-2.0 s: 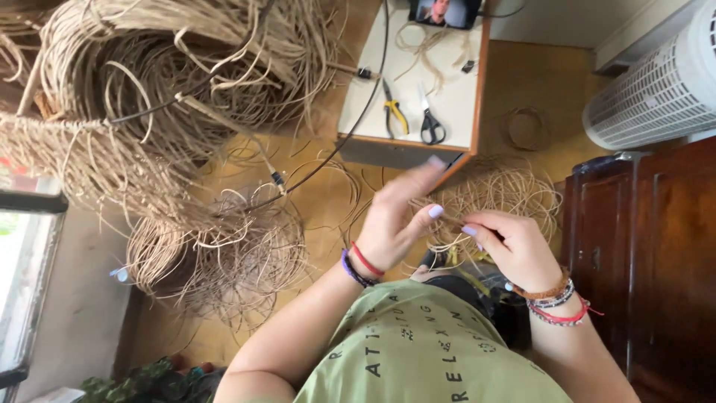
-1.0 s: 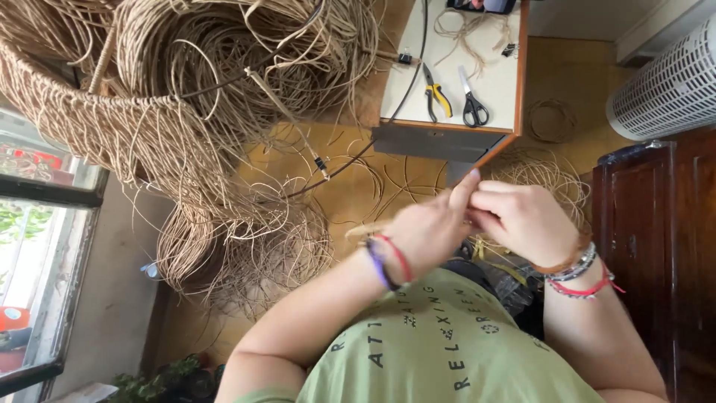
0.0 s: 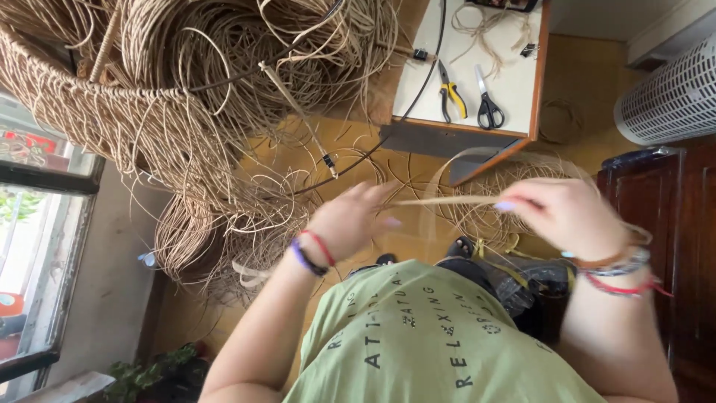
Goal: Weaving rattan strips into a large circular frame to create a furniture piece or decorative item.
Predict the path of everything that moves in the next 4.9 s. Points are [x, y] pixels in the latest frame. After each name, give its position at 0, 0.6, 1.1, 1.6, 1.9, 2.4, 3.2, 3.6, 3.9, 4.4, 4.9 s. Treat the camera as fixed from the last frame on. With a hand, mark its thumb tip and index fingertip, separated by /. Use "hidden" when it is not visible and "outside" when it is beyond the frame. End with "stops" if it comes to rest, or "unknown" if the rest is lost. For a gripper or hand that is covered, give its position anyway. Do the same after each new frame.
long tan rattan strand: [447, 201] [438, 212] [434, 201] [426, 208] [432, 200] [433, 204] [386, 165] [258, 107] [232, 81] [262, 85] [297, 106]
left hand: [404, 222]/[396, 181] [417, 234]/[401, 185] [408, 232]/[401, 182] [404, 216]/[402, 201] [388, 214]/[394, 205] [421, 208]/[420, 202] [365, 177]/[366, 175] [267, 155]/[265, 154] [272, 113]/[255, 83] [268, 102]/[246, 75] [309, 145]/[303, 150]
right hand: [506, 206]/[497, 202] [476, 215]/[469, 212] [477, 207]/[469, 200] [454, 208]/[450, 210] [479, 198]/[475, 202] [452, 203]/[438, 201] [412, 157]/[407, 159] [295, 89]/[282, 87] [254, 60]/[253, 55] [269, 72]/[269, 78] [315, 103]/[299, 96]

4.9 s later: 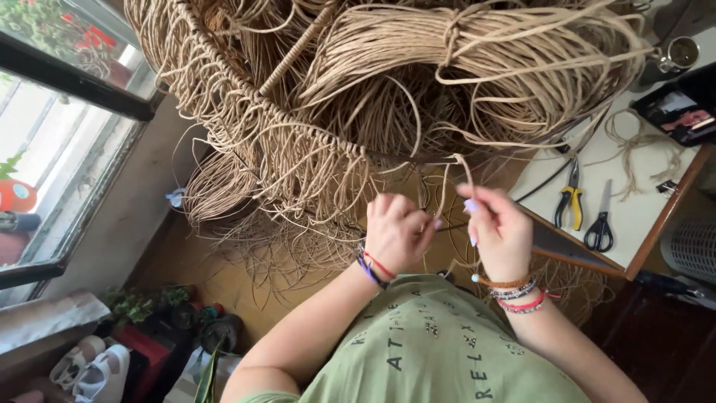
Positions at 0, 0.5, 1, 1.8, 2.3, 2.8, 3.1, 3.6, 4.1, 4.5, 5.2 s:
long tan rattan strand: [445, 185] [461, 182] [447, 184] [431, 213] [424, 219] [436, 205] [432, 205] [419, 214] [435, 197] [416, 213] [415, 211]
left hand: [434, 223]/[424, 223] [452, 161]/[451, 159] [441, 206]/[446, 196] [443, 212]/[441, 228] [417, 260]/[412, 263] [454, 229]/[446, 231] [446, 241]/[436, 238] [419, 243]/[408, 248] [442, 211]/[442, 229] [409, 270]/[396, 271] [413, 260]/[403, 259]
right hand: [476, 203]/[463, 188] [453, 185]/[470, 170] [458, 197]/[452, 200] [452, 196]/[449, 194] [451, 198]/[453, 195] [444, 201]/[448, 197] [442, 200]/[446, 197] stops

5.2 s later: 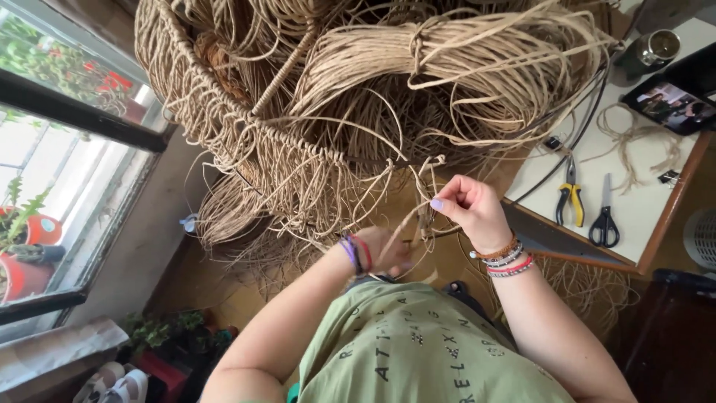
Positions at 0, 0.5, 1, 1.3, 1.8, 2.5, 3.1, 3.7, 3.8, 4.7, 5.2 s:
long tan rattan strand: [412, 215] [422, 194] [407, 210] [398, 184] [398, 159] [390, 201] [400, 219] [395, 178] [391, 175] [340, 202] [364, 203]
left hand: [415, 264]/[406, 264] [431, 209]/[429, 223] [408, 260]/[393, 256] [393, 185]/[402, 182] [407, 114]/[400, 116] [402, 239]/[413, 228] [388, 173]/[418, 171] [410, 189]/[407, 174] [399, 181]/[402, 184] [308, 235]/[310, 222] [367, 225]/[351, 224]
right hand: [432, 198]/[437, 199] [427, 196]/[432, 198] [430, 199]/[434, 203] [417, 199]/[417, 198] [428, 190]/[422, 188] [415, 202]/[387, 199] [415, 251]/[420, 252] [415, 166]/[399, 160] [415, 167]/[392, 158] [384, 185]/[365, 154] [494, 246]/[484, 215]

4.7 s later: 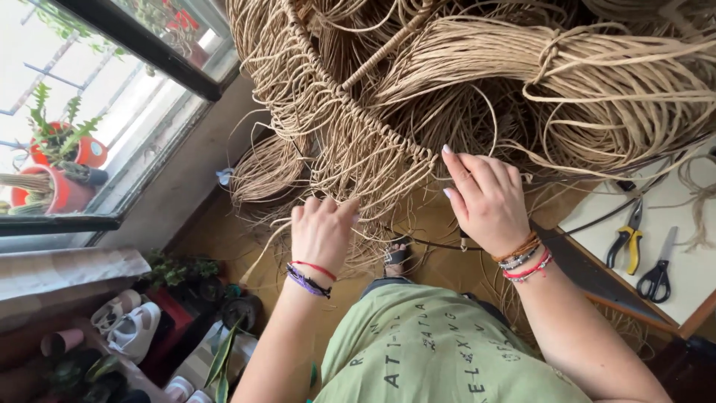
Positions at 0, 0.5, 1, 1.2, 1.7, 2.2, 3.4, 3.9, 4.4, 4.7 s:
long tan rattan strand: [392, 193] [428, 202] hidden hidden hidden hidden hidden hidden hidden hidden
left hand: [353, 218]/[356, 206] [425, 225]/[411, 220] outside outside [604, 376]/[623, 372] [562, 309]/[573, 314] outside outside outside outside
right hand: [448, 188]/[440, 152] [547, 275]/[547, 242] outside outside [598, 376]/[628, 375] [531, 322]/[541, 317] outside outside outside outside

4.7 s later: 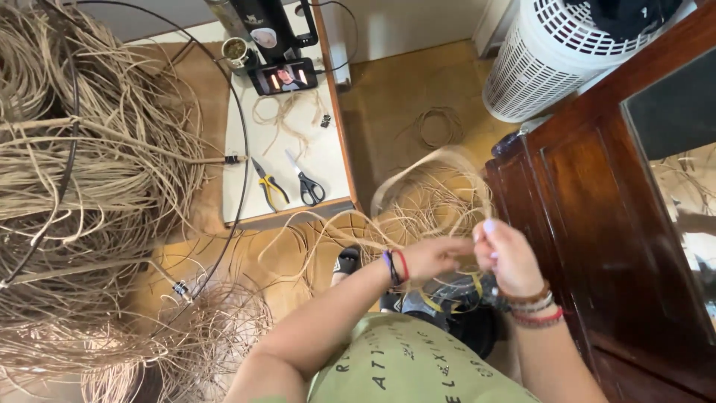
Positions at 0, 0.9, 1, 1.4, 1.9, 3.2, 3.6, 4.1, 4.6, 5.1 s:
long tan rattan strand: [414, 213] [447, 225] [437, 222] [470, 172] [453, 204] [370, 248] [363, 244] [367, 253] [387, 254] [365, 270]
left hand: [461, 264]/[471, 256] [450, 231]/[442, 241] [439, 235]/[432, 243] [455, 245]/[468, 214] [444, 250]/[452, 243] [267, 257]/[287, 256] [269, 254]/[291, 254] [256, 265]/[268, 263] [414, 288]/[422, 296] [346, 260]/[358, 247]
right hand: [489, 222]/[476, 236] [454, 212]/[433, 218] [444, 208]/[429, 210] [479, 202]/[463, 208] [463, 232]/[441, 221] [432, 250]/[422, 255] [425, 245]/[412, 238] [426, 242]/[419, 246] [376, 238]/[360, 239] [376, 271]/[367, 276]

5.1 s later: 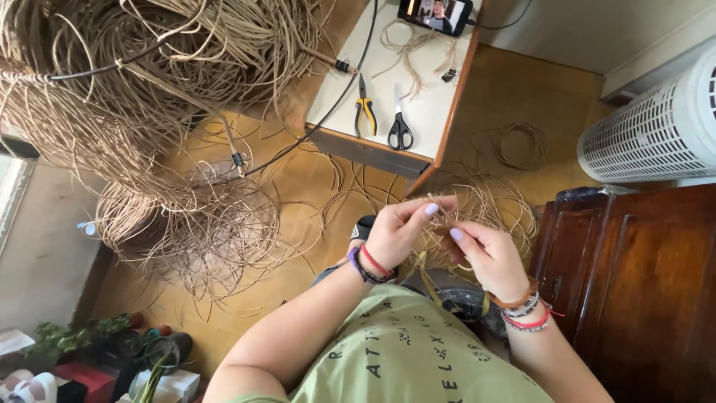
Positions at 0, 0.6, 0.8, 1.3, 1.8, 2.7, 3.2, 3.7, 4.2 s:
long tan rattan strand: [444, 224] [454, 237] [457, 238] [462, 226] [437, 211] [307, 205] [204, 185] [158, 184] [156, 188]
left hand: [438, 204]/[453, 199] [450, 215]/[453, 221] [454, 250]/[457, 221] [394, 225]/[385, 172] [318, 210]/[310, 212] [280, 230]/[277, 224] [181, 204]/[187, 201] [150, 197]/[163, 188] [142, 204]/[153, 183]
right hand: [451, 231]/[438, 231] [460, 243]/[446, 248] [460, 241]/[450, 243] [509, 238]/[497, 235] [534, 222]/[523, 228] [336, 203]/[341, 210] [224, 182]/[233, 190] [162, 181]/[167, 182] [166, 187]/[172, 188]

